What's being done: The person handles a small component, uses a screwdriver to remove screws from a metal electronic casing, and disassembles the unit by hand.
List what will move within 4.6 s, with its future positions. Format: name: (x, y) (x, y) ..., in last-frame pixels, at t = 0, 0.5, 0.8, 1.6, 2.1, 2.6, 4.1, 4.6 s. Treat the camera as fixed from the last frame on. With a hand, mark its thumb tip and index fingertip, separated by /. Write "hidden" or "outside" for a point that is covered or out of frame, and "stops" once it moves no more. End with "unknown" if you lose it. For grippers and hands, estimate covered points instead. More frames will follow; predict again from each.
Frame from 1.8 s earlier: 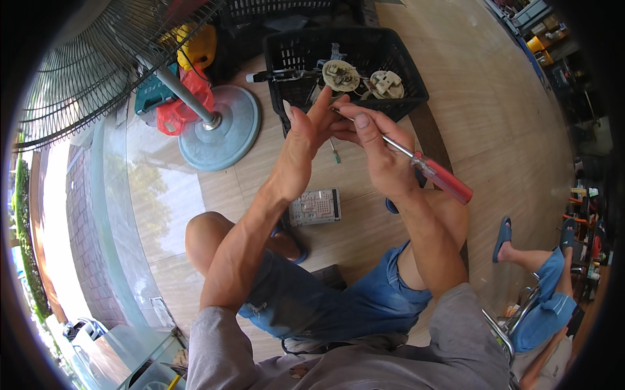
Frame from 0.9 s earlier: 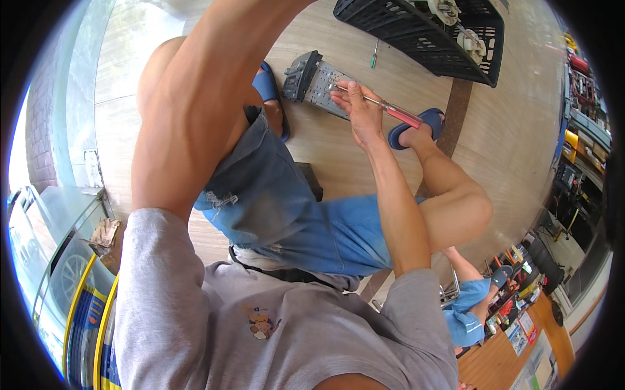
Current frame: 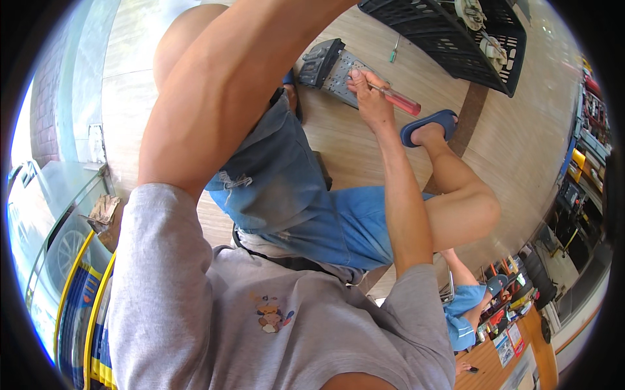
red-handled screwdriver: (386, 93) (383, 82) (396, 83) (396, 74) (388, 78) (378, 78) stops
left hand: outside (404, 75)/(419, 54) (397, 91)/(402, 86) (393, 93)/(393, 81) (362, 87)/(366, 76) (355, 76)/(349, 73) (350, 67)/(346, 64) (350, 66)/(343, 64)
right hand: (353, 70)/(349, 77) (349, 70)/(350, 72) (350, 67)/(357, 60) (418, 77)/(415, 58) (389, 83)/(396, 62) (383, 84)/(387, 62) (379, 86)/(381, 66) (384, 87)/(385, 70)

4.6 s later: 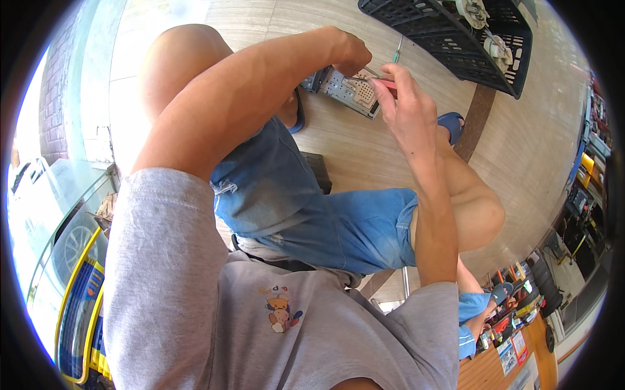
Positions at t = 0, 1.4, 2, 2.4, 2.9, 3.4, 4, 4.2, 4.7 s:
red-handled screwdriver: (376, 82) (386, 81) (371, 84) (370, 85) (374, 84) (478, 74) (479, 81) stops
left hand: (350, 69)/(343, 67) (339, 47)/(340, 46) (345, 50)/(347, 48) (338, 48)/(336, 47) (332, 44)/(335, 43) (350, 76)/(349, 54) (350, 88)/(352, 64) stops
right hand: (381, 90)/(381, 73) (384, 84)/(395, 80) (370, 90)/(377, 77) (374, 92)/(380, 83) (374, 87)/(380, 75) (491, 75)/(506, 74) (493, 81)/(506, 82) stops

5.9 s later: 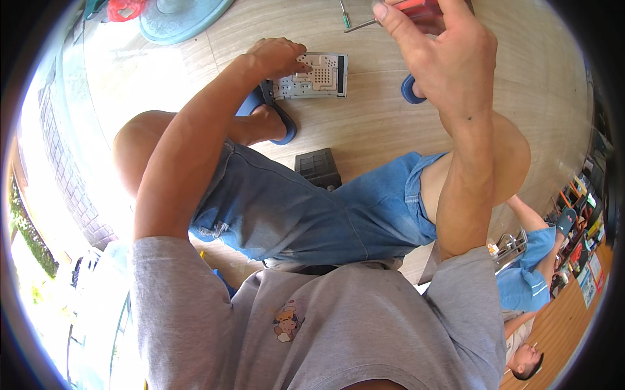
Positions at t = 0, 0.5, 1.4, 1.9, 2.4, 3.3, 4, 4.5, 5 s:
red-handled screwdriver: (393, 14) (395, 13) (407, 30) (372, 35) hidden hidden (373, 65) (391, 52) (392, 10)
metal car stereo unit: (306, 76) (306, 76) (306, 76) (306, 76) (296, 68) (303, 98) (319, 82) stops
left hand: (307, 68)/(300, 57) (308, 76)/(296, 57) (276, 52)/(268, 24) (209, 37)/(198, 16) (204, 25)/(196, 11) (188, 15)/outside (191, 30)/(176, 2) (216, 1)/outside (217, 6)/outside
right hand: (383, 4)/outside (384, 8)/outside (411, 7)/outside (349, 41)/(352, 22) (317, 96)/(302, 41) (330, 110)/(312, 60) (340, 69)/(329, 49) (354, 44)/(349, 31) (353, 6)/(376, 4)

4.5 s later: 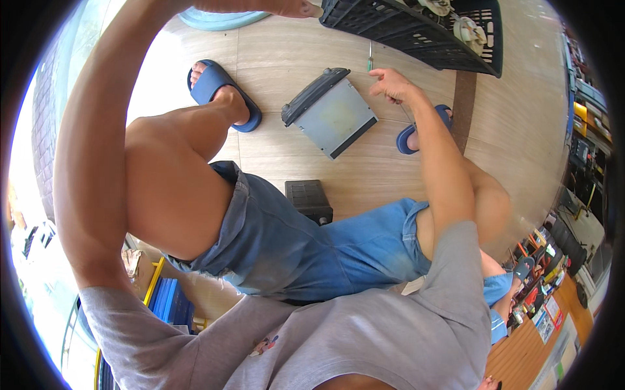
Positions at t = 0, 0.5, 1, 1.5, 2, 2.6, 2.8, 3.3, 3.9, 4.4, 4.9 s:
red-handled screwdriver: (400, 105) (430, 78) (387, 86) (385, 91) (382, 87) (382, 87) (382, 86) hidden hidden hidden hidden
left hand: (312, 12)/outside (309, 17)/outside (287, 30)/(267, 8) (329, 35)/(309, 6) (341, 37)/(317, 4) (340, 30)/(318, 2) (341, 31)/(320, 1) (334, 36)/(330, 5) (307, 39)/(297, 14) (312, 33)/(301, 9) (310, 68)/(304, 40)
right hand: (371, 90)/(368, 75) (403, 65)/(416, 67) (387, 85)/(397, 84) (375, 92)/(382, 93) (375, 89)/(382, 89) (374, 88)/(383, 93) (374, 88)/(382, 89) (366, 101)/(375, 106) (362, 91)/(363, 102) (370, 94)/(367, 92) (363, 93)/(359, 81)

